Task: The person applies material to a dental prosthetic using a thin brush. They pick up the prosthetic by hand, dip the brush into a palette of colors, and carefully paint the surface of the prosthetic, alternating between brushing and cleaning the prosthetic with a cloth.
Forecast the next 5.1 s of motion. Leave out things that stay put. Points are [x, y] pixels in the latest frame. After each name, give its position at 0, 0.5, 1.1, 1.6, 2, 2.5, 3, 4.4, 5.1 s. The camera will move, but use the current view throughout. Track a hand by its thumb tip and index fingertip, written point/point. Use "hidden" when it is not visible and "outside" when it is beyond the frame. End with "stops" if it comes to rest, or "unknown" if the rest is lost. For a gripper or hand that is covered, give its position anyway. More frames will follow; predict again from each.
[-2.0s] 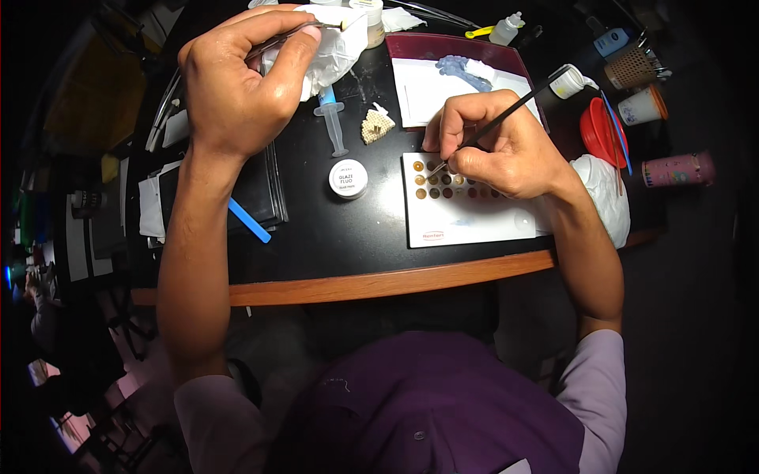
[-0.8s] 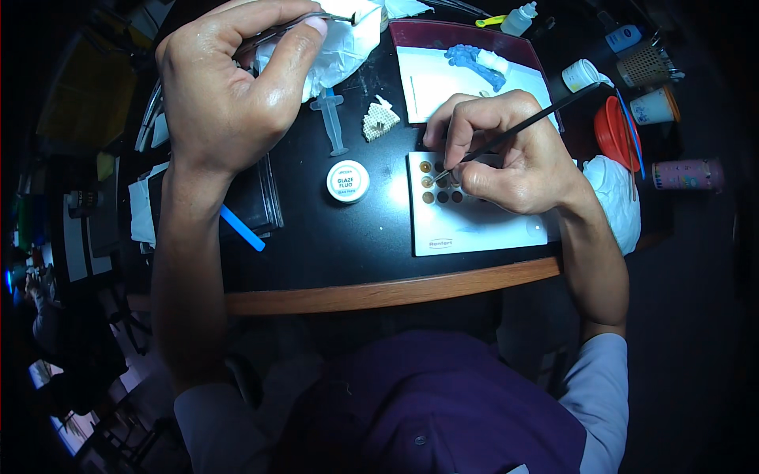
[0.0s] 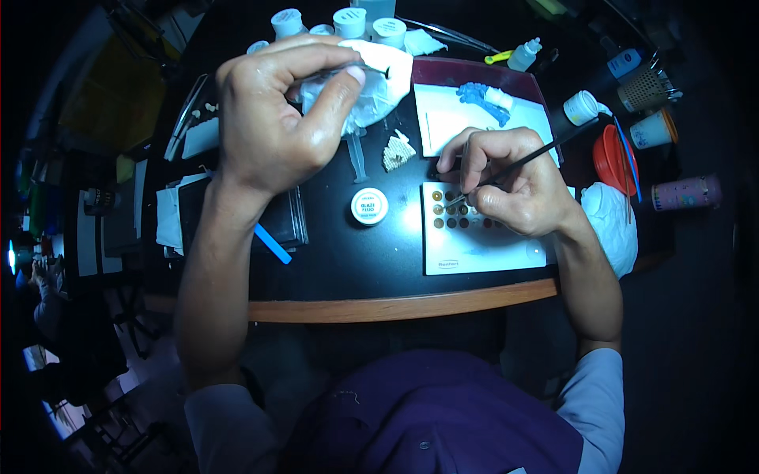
thin black brush: [527, 159] [527, 161] [528, 172] [527, 175] [605, 156] [553, 198] [540, 226] [540, 234] [540, 237]
small dental crown: [388, 72] [389, 65] [384, 55] [386, 71] [402, 88] [423, 112] [424, 132] [436, 148] [436, 148]
metal tweezers: [342, 66] [334, 66] [327, 59] [334, 72] [367, 62] [388, 99] [398, 114] [406, 125] [406, 124]
left hand: [345, 79]/[352, 59] [346, 74]/[353, 56] [350, 59]/[356, 45] [345, 78]/[350, 61] [370, 73]/[383, 54] [390, 112]/[399, 94] [397, 131]/[414, 107] [396, 140]/[427, 113] [395, 142]/[426, 112]
right hand: [476, 198]/[479, 195] [476, 198]/[479, 196] [478, 204]/[479, 200] [476, 204]/[476, 197] [528, 129]/[543, 125] [495, 157]/[511, 153] [486, 185]/[513, 191] [484, 191]/[514, 196] [487, 194]/[513, 200]

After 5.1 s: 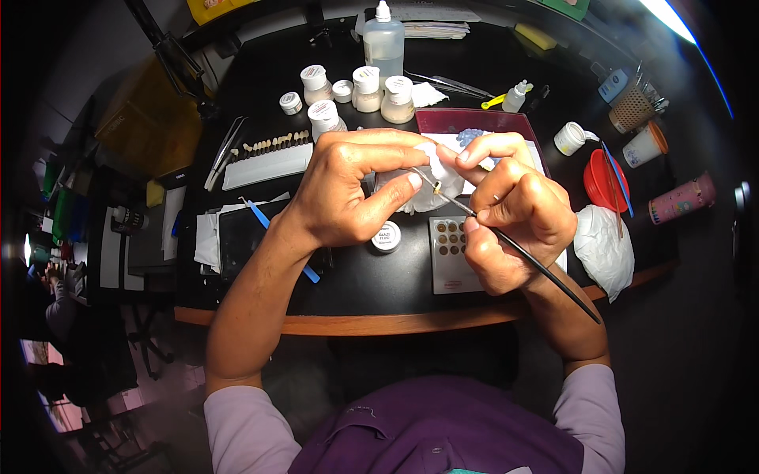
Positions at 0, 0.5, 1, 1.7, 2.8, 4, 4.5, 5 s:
thin black brush: [521, 250] [523, 245] [521, 250] [495, 253] [513, 257] stops
right hand: [477, 220]/[496, 222] [474, 217]/[496, 218] [473, 222]/[493, 223] [447, 231]/[460, 227] [472, 227]/[493, 231] stops

